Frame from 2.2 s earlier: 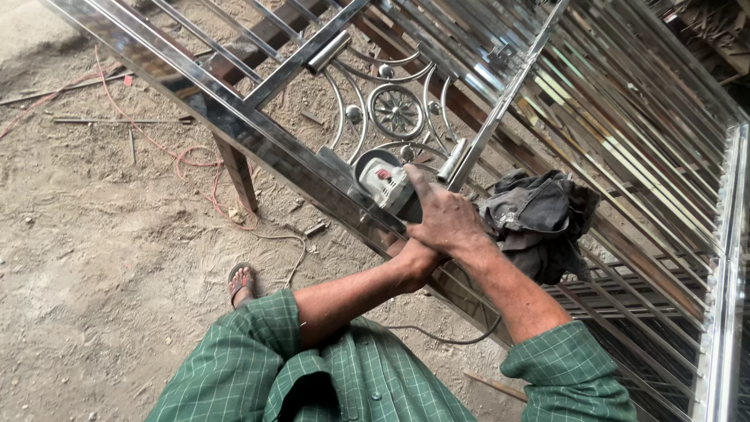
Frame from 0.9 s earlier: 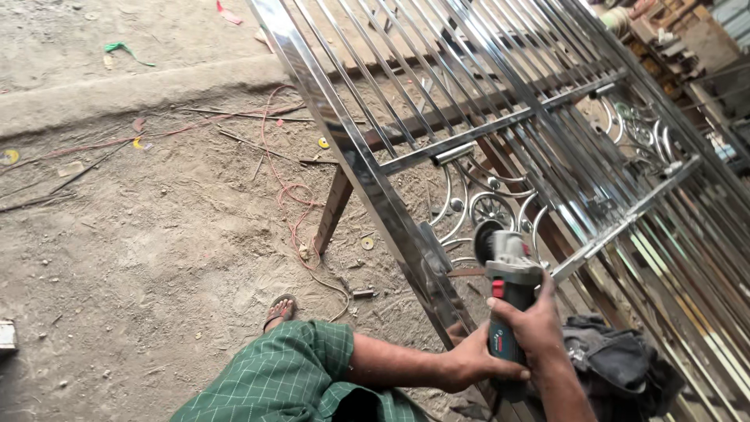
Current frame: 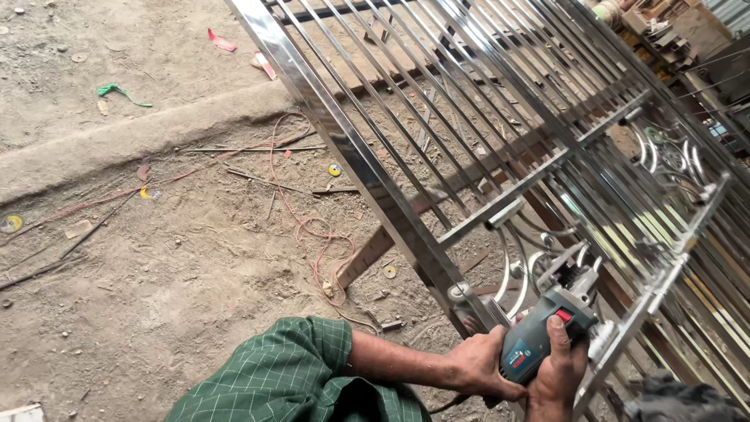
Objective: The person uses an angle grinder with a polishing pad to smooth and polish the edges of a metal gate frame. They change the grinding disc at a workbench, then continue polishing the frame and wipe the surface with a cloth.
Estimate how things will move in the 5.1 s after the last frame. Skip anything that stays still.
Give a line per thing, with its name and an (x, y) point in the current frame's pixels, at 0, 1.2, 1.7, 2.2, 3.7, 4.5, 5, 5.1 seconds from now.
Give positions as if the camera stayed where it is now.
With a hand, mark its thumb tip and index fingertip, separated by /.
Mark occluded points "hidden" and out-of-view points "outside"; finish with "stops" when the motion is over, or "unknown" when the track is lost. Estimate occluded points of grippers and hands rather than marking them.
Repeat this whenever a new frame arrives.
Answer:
angle grinder: (546, 328) (395, 101) (352, 70) (358, 86) (402, 340) outside outside outside
grey flap disc: (562, 263) (458, 113) (444, 120) (460, 160) (443, 416) outside outside outside
small metal lock nut: hidden hidden (387, 26) (400, 50) (476, 366) outside outside outside
left hand: (518, 396)/(499, 347) (366, 144)/(367, 128) (252, 19)/(253, 5) (258, 29)/(259, 16) (354, 330)/(391, 316) outside outside outside
right hand: (555, 318)/(553, 305) (395, 87)/(404, 89) (358, 51)/(362, 64) (368, 67)/(369, 87) (431, 380)/(452, 354) outside outside outside

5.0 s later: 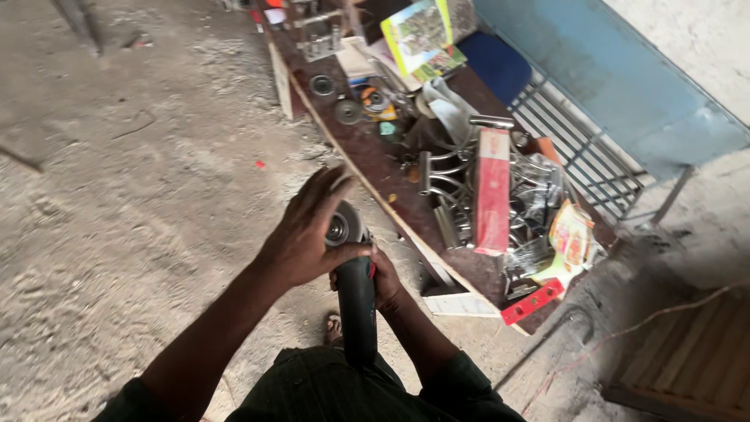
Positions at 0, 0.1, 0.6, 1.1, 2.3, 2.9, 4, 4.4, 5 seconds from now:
angle grinder: (356, 295) (367, 286) (373, 272) (340, 271) (333, 269) (357, 215) (415, 164) (427, 174) (450, 217)
grey flap disc: (341, 226) (348, 222) (370, 225) hidden (362, 214) (375, 181) (325, 67) stops
small metal lock nut: (336, 226) (347, 217) hidden hidden (333, 194) hidden hidden hidden hidden
left hand: (370, 256)/(352, 177) (383, 246)/(369, 167) (388, 234)/(398, 185) (357, 208)/(359, 192) (333, 204)/(341, 169) (349, 134)/(344, 144) (322, 87)/(320, 89) (354, 114)/(351, 117) (424, 109)/(424, 101)
right hand: (376, 247)/(337, 250) (386, 236)/(348, 243) (398, 226)/(360, 230) (366, 224)/(336, 225) (372, 233)/(336, 224) (391, 183)/(354, 177) (454, 152)/(428, 138) (472, 170)/(453, 149) (494, 221)/(469, 198)

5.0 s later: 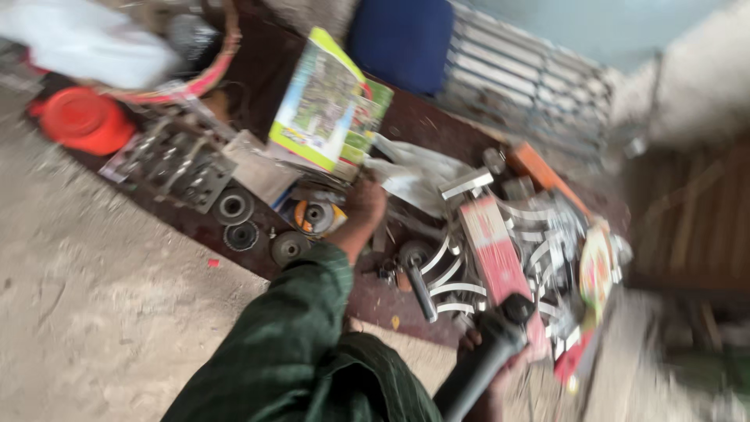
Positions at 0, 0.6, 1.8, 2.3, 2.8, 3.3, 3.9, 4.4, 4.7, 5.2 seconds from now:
angle grinder: (485, 358) (483, 311) (387, 357) (368, 369) (371, 351) (369, 345) (364, 347) (363, 346) (367, 345) (369, 348)
beige felt polishing pad: (377, 196) (382, 215) (354, 328) (319, 368) (322, 339) (310, 340) (315, 307) (313, 305) (323, 298) (329, 299)
small metal lock nut: hidden hidden hidden hidden hidden hidden hidden (264, 355) (308, 338) (323, 329)
left hand: (376, 183)/(370, 170) (374, 226)/(371, 211) (330, 329)/(331, 313) (301, 347)/(295, 324) (312, 317)/(309, 296) (301, 317)/(299, 294) (211, 318)/(204, 320) (279, 359)/(263, 347) (309, 349)/(305, 328) (317, 349)/(316, 323)
right hand: (539, 351)/(491, 312) (522, 291)/(476, 271) (401, 302)/(355, 312) (333, 301)/(302, 286) (334, 285)/(298, 284) (329, 281)/(292, 292) (338, 279)/(300, 302) (341, 289)/(307, 316) (348, 287)/(314, 313) (354, 289)/(319, 306)

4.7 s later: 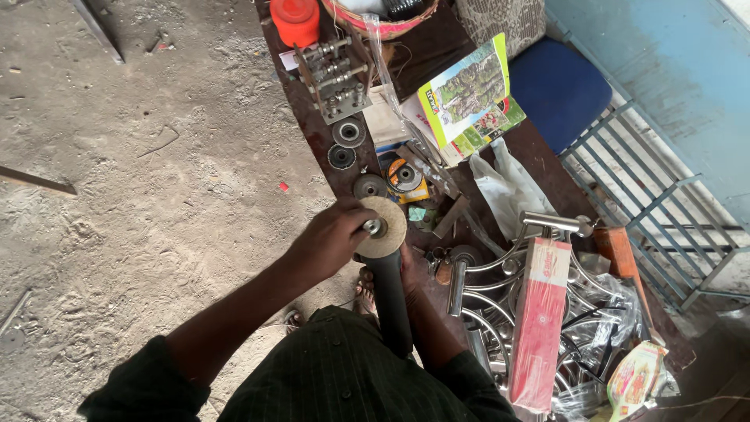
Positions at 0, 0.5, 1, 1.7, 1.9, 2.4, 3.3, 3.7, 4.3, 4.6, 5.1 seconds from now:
small metal lock nut: (371, 226) (385, 228) (386, 228) (388, 228) hidden hidden hidden hidden hidden (390, 227) hidden
left hand: (367, 235)/(374, 216) (372, 240)/(383, 221) (373, 238)/(373, 234) (374, 232)/(386, 212) (375, 233)/(391, 210) (380, 230)/(397, 209) (384, 228)/(402, 207) (384, 229)/(396, 209) stops

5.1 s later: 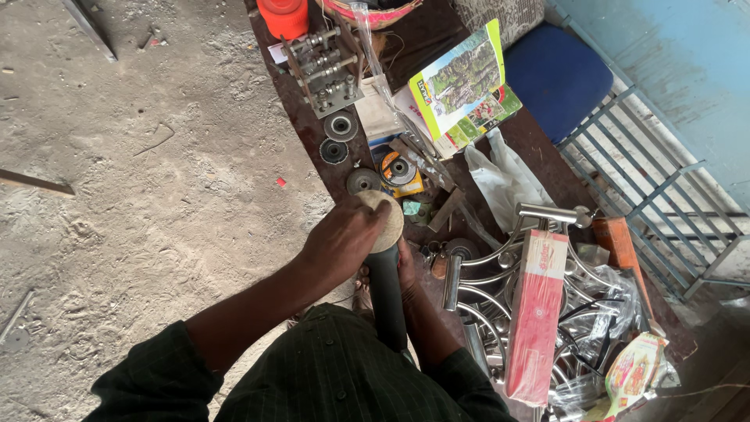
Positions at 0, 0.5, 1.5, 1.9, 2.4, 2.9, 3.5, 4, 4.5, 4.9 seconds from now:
angle grinder: (387, 285) (387, 285) (389, 286) (389, 286) (388, 286) (376, 276) (326, 296) (256, 366) (185, 376) (160, 356)
beige felt polishing pad: (383, 223) (384, 221) (387, 223) (387, 223) (384, 221) (355, 214) (263, 257) (170, 353) (71, 389) (18, 375)
small metal lock nut: hidden hidden (383, 224) (382, 225) (376, 225) (340, 220) hidden hidden hidden hidden
left hand: (368, 226)/(381, 201) (366, 225)/(382, 197) (369, 224)/(385, 196) (370, 233)/(385, 197) (363, 233)/(377, 199) (342, 239)/(335, 199) (276, 293)/(241, 255) (170, 409)/(141, 370) outside/(54, 396) outside
right hand: (405, 233)/(365, 239) (407, 234)/(366, 238) (407, 237)/(368, 240) (408, 236)/(371, 239) (403, 232)/(364, 239) (381, 222)/(350, 230) (306, 241)/(274, 265) (222, 318)/(207, 359) (129, 341)/(127, 383) (78, 337)/(66, 354)

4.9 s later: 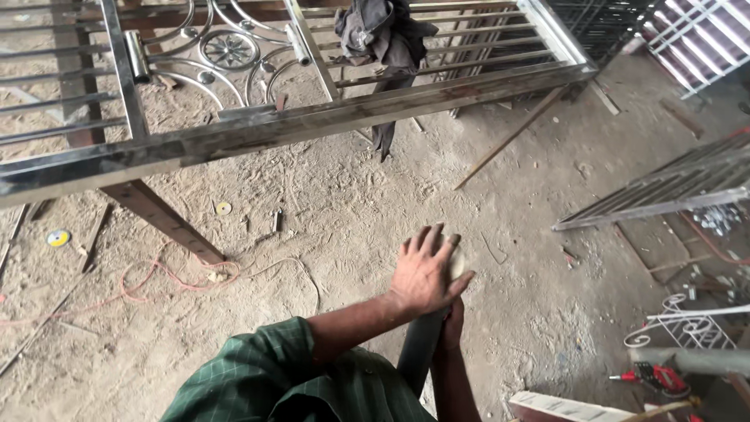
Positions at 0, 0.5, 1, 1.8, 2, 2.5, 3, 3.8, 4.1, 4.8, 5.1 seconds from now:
angle grinder: (422, 334) (413, 325) (386, 311) outside outside outside outside outside outside (620, 263) (649, 213)
beige felt polishing pad: (451, 264) (436, 267) (484, 358) outside outside outside outside outside outside (659, 227) (676, 175)
small metal lock nut: hidden hidden hidden outside outside outside outside outside outside (658, 226) (675, 174)
green polishing compound block: outside outside outside outside outside outside outside outside outside (532, 138) (543, 105)
left hand: (472, 278)/(456, 234) (434, 285)/(456, 253) (423, 272)/(442, 232) outside outside outside outside outside outside (539, 142)/(538, 128) (554, 105)/(550, 101)
right hand: (456, 288)/(436, 268) (452, 282)/(410, 268) (403, 302)/(383, 290) outside outside outside outside outside outside (644, 256)/(637, 248) (671, 200)/(660, 194)

